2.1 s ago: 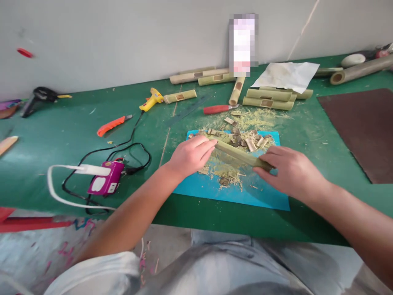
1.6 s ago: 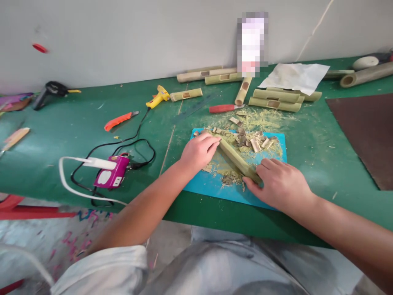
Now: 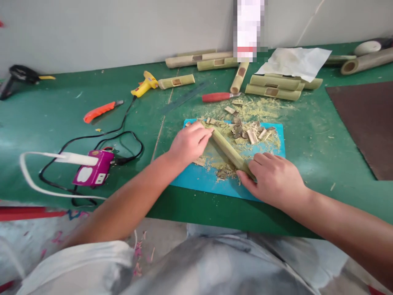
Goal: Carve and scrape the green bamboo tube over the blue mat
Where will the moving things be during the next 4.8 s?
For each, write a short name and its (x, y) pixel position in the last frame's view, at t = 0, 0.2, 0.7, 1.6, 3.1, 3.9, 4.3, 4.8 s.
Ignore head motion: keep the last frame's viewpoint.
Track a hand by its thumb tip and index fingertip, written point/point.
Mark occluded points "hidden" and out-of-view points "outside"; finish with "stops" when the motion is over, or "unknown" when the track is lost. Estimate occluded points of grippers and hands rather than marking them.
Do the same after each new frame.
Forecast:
left hand: (219, 145)/(221, 144) (220, 147)/(223, 144) (223, 153)/(227, 149) (225, 150)/(228, 149) (221, 145)/(222, 144) (223, 148)/(225, 148) (225, 153)/(229, 151) (227, 154)/(229, 152)

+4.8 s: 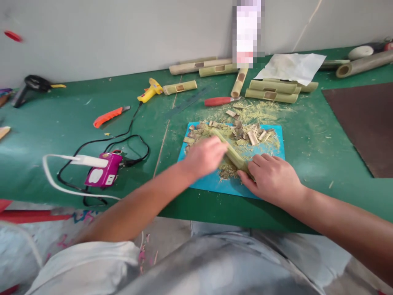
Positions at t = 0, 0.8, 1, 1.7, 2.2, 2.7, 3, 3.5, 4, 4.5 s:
left hand: (229, 154)/(231, 152) (224, 145)/(227, 142) (221, 140)/(223, 138) (224, 145)/(224, 144) (223, 144)/(224, 144) (230, 156)/(234, 152) (233, 159)/(236, 155) (227, 148)/(229, 143) (228, 148)/(230, 145) (225, 144)/(227, 143)
right hand: (241, 170)/(254, 175) (244, 173)/(255, 171) (248, 168)/(257, 172) (249, 167)/(259, 172) (250, 168)/(258, 173) (248, 171)/(258, 174) (248, 171)/(258, 175) (254, 168)/(260, 171) (251, 169)/(257, 172) (250, 170)/(257, 172)

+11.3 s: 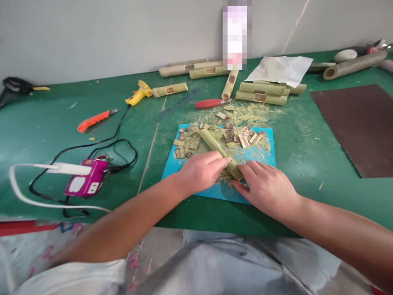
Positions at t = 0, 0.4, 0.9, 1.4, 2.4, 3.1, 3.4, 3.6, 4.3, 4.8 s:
left hand: (219, 155)/(224, 151) (215, 151)/(219, 148) (214, 150)/(217, 146) (216, 149)/(219, 147) (207, 141)/(210, 138) (212, 150)/(216, 145) stops
right hand: (235, 177)/(243, 176) (235, 177)/(242, 172) (235, 177)/(243, 173) (234, 178)/(242, 171) (237, 173)/(241, 163) (236, 173)/(236, 163) stops

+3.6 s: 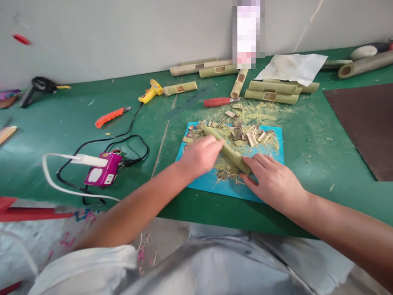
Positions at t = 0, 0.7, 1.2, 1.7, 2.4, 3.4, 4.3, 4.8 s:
left hand: (219, 147)/(223, 143) (219, 146)/(222, 143) (218, 146)/(222, 142) (220, 150)/(225, 145) (218, 146)/(221, 143) (220, 150)/(225, 145) (211, 137)/(214, 135) (208, 133)/(212, 130)
right hand: (244, 172)/(243, 162) (243, 172)/(243, 162) (243, 172)/(243, 163) (243, 173)/(243, 163) (242, 173)/(244, 162) (242, 173)/(243, 162) (241, 175)/(243, 161) (247, 168)/(247, 154)

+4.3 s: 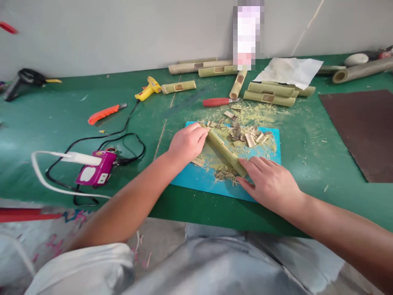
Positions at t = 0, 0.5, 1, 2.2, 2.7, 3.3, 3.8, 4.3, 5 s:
right hand: (239, 176)/(241, 163) (245, 170)/(245, 156) (242, 171)/(242, 160) stops

